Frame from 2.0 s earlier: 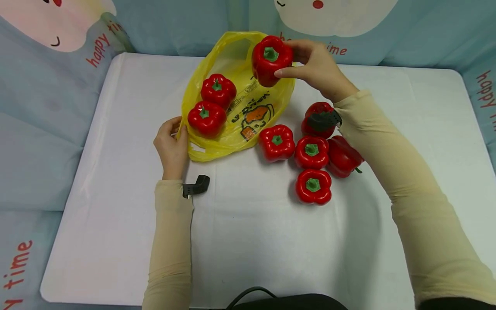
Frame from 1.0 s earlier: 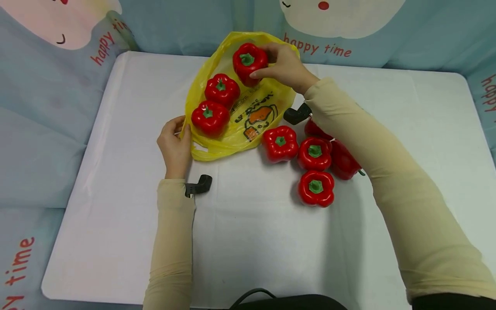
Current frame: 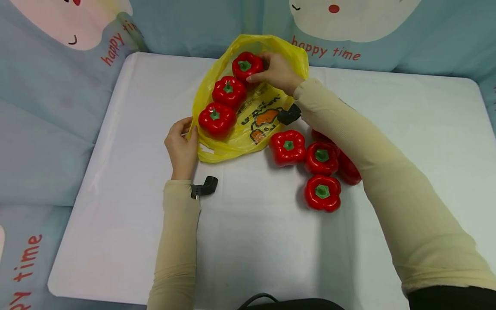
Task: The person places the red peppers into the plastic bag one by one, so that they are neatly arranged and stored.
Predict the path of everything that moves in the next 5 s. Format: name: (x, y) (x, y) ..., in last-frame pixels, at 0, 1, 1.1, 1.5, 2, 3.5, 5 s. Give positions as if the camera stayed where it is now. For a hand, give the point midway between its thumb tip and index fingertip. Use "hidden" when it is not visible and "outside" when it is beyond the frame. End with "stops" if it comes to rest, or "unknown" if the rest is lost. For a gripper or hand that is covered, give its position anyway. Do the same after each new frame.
right hand: (244, 66) (253, 68) (255, 68) (273, 60) (302, 87) (292, 135) (290, 137)

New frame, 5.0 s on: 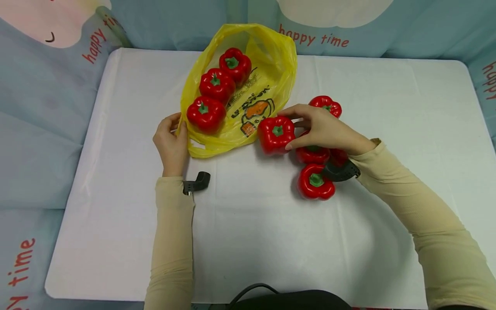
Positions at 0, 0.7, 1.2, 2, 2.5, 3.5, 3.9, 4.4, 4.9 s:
red bell pepper: (276, 134) (266, 123) (245, 118) (235, 126) stops
right hand: (278, 130) (267, 118) (246, 112) (233, 124) (229, 122) (266, 104) (309, 103) (362, 124) (367, 151)

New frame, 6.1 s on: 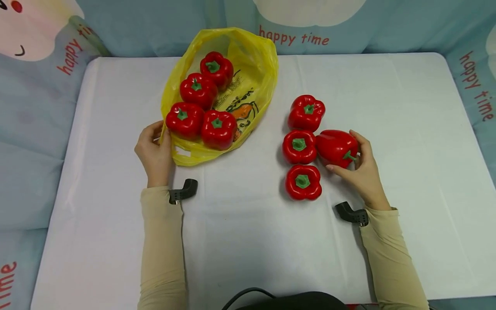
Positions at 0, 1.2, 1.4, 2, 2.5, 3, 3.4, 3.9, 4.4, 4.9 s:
red bell pepper: (337, 148) (340, 147) (339, 147) (341, 145) (340, 146) (345, 145) (346, 139) (327, 127) (300, 106) (275, 89)
right hand: (337, 148) (337, 149) (339, 148) (342, 147) (341, 147) (348, 144) (354, 138) (337, 124) (310, 104) (284, 85)

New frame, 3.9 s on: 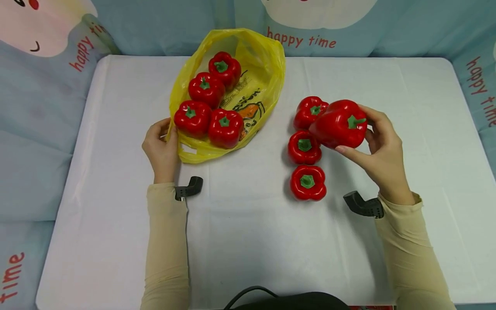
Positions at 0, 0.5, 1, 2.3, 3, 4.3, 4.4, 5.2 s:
red bell pepper: (339, 124) (315, 103) (290, 87) (234, 85) (234, 91) (233, 100) stops
right hand: (343, 125) (318, 105) (292, 86) (231, 82) (230, 90) (231, 96) (231, 96) (234, 93)

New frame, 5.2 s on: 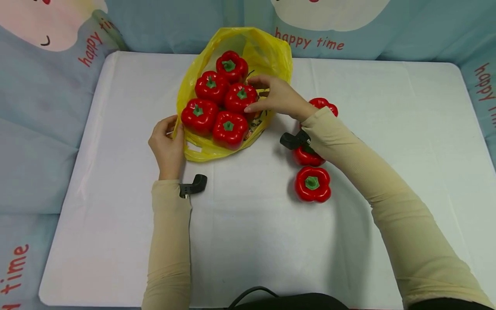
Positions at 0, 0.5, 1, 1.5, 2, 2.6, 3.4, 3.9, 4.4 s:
red bell pepper: (323, 108) (323, 108) (323, 108) (323, 108) (323, 108) (320, 114) (321, 115) (322, 111) (322, 95)
right hand: (241, 92) (258, 87) (298, 89) (328, 95) (330, 107) (321, 111) (320, 111) (324, 107) (325, 90)

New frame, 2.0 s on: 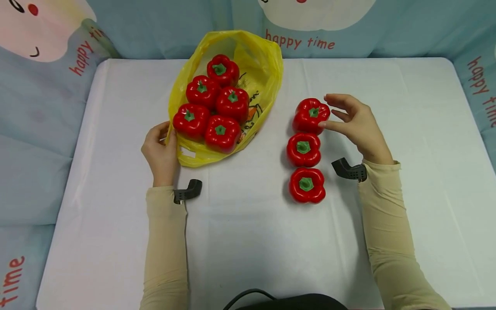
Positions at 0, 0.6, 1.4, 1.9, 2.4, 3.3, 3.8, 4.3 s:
red bell pepper: (312, 116) (311, 115) (311, 115) (312, 111) (310, 96) (263, 61) (247, 62) (245, 67)
right hand: (321, 107) (312, 111) (312, 111) (315, 107) (314, 91) (268, 53) (248, 55) (243, 60)

